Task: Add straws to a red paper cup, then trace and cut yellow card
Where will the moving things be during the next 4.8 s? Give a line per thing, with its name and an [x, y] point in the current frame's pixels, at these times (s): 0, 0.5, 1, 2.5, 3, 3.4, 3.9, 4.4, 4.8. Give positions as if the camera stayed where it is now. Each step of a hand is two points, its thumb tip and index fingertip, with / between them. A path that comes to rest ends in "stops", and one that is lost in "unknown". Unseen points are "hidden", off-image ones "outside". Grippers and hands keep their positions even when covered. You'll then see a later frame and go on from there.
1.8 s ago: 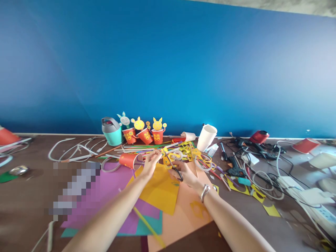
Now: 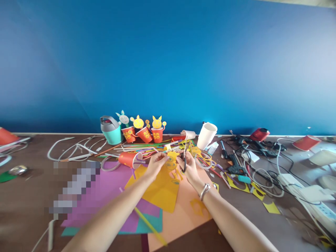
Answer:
black-handled scissors: [184, 158] [173, 164] stops
small yellow card cutout: [172, 155] [167, 152] [167, 152] [166, 151] [165, 151] [165, 150] [166, 149] [167, 151] [168, 152]
right hand: [176, 158]/[178, 155] [167, 169]/[167, 168] [168, 168]/[171, 171] stops

